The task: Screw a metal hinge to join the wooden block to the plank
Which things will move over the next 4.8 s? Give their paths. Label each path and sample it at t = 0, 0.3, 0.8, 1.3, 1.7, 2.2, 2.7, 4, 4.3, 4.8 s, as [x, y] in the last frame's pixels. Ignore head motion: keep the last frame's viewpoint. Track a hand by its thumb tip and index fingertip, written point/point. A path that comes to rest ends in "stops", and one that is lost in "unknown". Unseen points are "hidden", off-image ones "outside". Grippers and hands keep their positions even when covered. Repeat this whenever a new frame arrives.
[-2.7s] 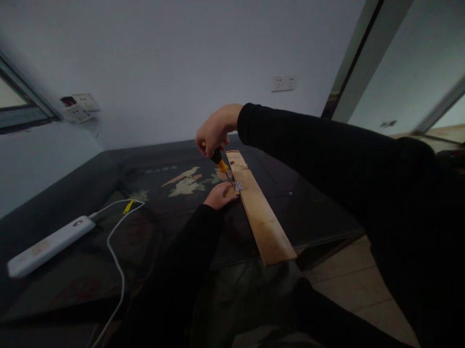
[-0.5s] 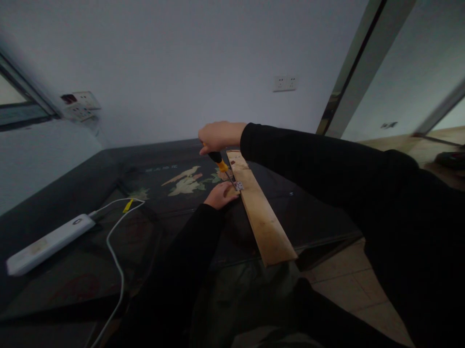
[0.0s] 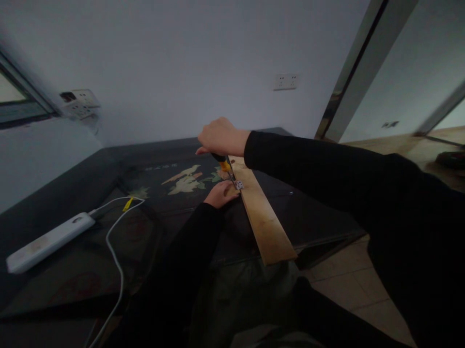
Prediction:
right hand: [199, 154]/[206, 144] [205, 159]/[203, 151] [203, 158]/[199, 151] [200, 160]/[199, 150] [197, 155]/[197, 146] [196, 158]/[197, 150] [202, 161]/[199, 155] stops

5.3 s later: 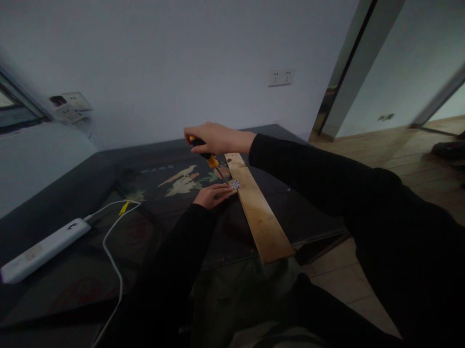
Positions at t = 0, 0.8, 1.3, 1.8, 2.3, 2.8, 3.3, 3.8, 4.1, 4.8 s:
yellow and black screwdriver: [211, 160] [298, 173] [295, 178] [295, 180] [295, 179] [294, 179] [296, 179] [298, 177] [301, 180] [301, 180]
wooden plank with hinged block: [254, 205] [254, 205] [254, 205] [254, 205] [254, 205] [254, 205] [254, 205] [254, 205] [255, 203] [269, 193]
left hand: [228, 196]/[232, 190] [242, 197]/[246, 197] [245, 203]/[248, 202] [245, 203]/[248, 203] [246, 203]/[250, 204] [247, 205]/[251, 205] [245, 202]/[249, 202] [244, 208]/[243, 201] [254, 214]/[251, 204] [277, 204]/[271, 194]
right hand: [194, 151]/[190, 144] [300, 176]/[298, 171] [296, 184]/[296, 176] [296, 184]/[296, 177] [295, 185]/[298, 176] [297, 187]/[295, 176] [296, 187]/[297, 175] [289, 188]/[288, 177] [269, 204]/[267, 190] [280, 196]/[277, 185]

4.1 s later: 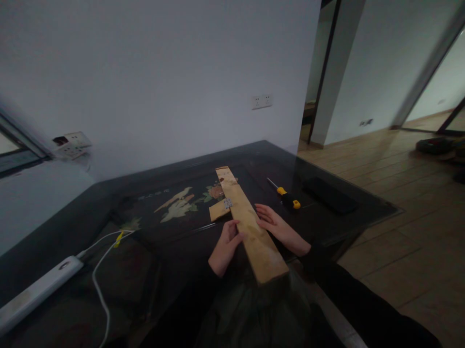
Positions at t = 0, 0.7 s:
wooden plank with hinged block: [247, 220] [260, 209]
left hand: [243, 233]/[240, 223] [264, 221]/[257, 211]
right hand: [256, 221]/[254, 207] [266, 213]/[264, 201]

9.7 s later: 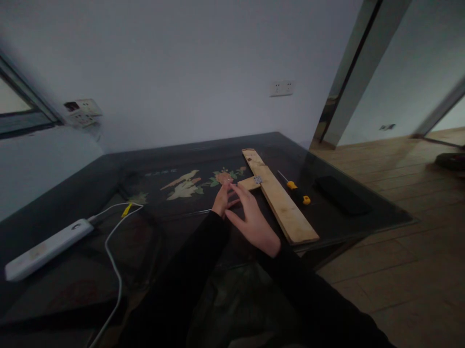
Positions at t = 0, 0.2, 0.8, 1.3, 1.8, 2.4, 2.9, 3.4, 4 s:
yellow and black screwdriver: [294, 188] [294, 188] [294, 188] [294, 188] [294, 188] [294, 188] [294, 188] [293, 185] [283, 185]
wooden plank with hinged block: [275, 192] [275, 192] [276, 193] [273, 193] [262, 197] [247, 204] [243, 206] stops
left hand: [227, 182]/[236, 182] [236, 186]/[241, 187] [269, 195]/[267, 190] [265, 192]/[263, 187] [252, 199]/[252, 190] [237, 208]/[237, 196] [234, 210]/[234, 198] [232, 209]/[232, 201] [216, 183]/[218, 181]
right hand: [229, 210]/[231, 185] [271, 213]/[268, 196] [288, 202]/[285, 192] [281, 207]/[279, 193] [272, 212]/[267, 199] [259, 221]/[252, 208] [256, 223]/[249, 211] [290, 188]/[289, 178] [285, 189]/[280, 176]

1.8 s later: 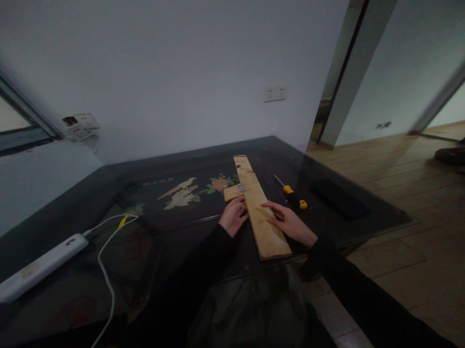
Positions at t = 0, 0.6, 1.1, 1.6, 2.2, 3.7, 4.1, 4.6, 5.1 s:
yellow and black screwdriver: [290, 192] [290, 192] [290, 192] [288, 190] [279, 191] [255, 195] stops
wooden plank with hinged block: [256, 204] [242, 212] [239, 214] stops
left hand: [246, 208]/[246, 197] [230, 217]/[231, 205] [227, 219]/[228, 208] [225, 218]/[226, 210] [211, 192]/[213, 190] [222, 208]/[220, 194] stops
right hand: [267, 220]/[261, 206] [254, 229]/[246, 216] [251, 232]/[244, 219] [285, 194]/[284, 184] [280, 195]/[275, 182] [217, 204]/[219, 194] stops

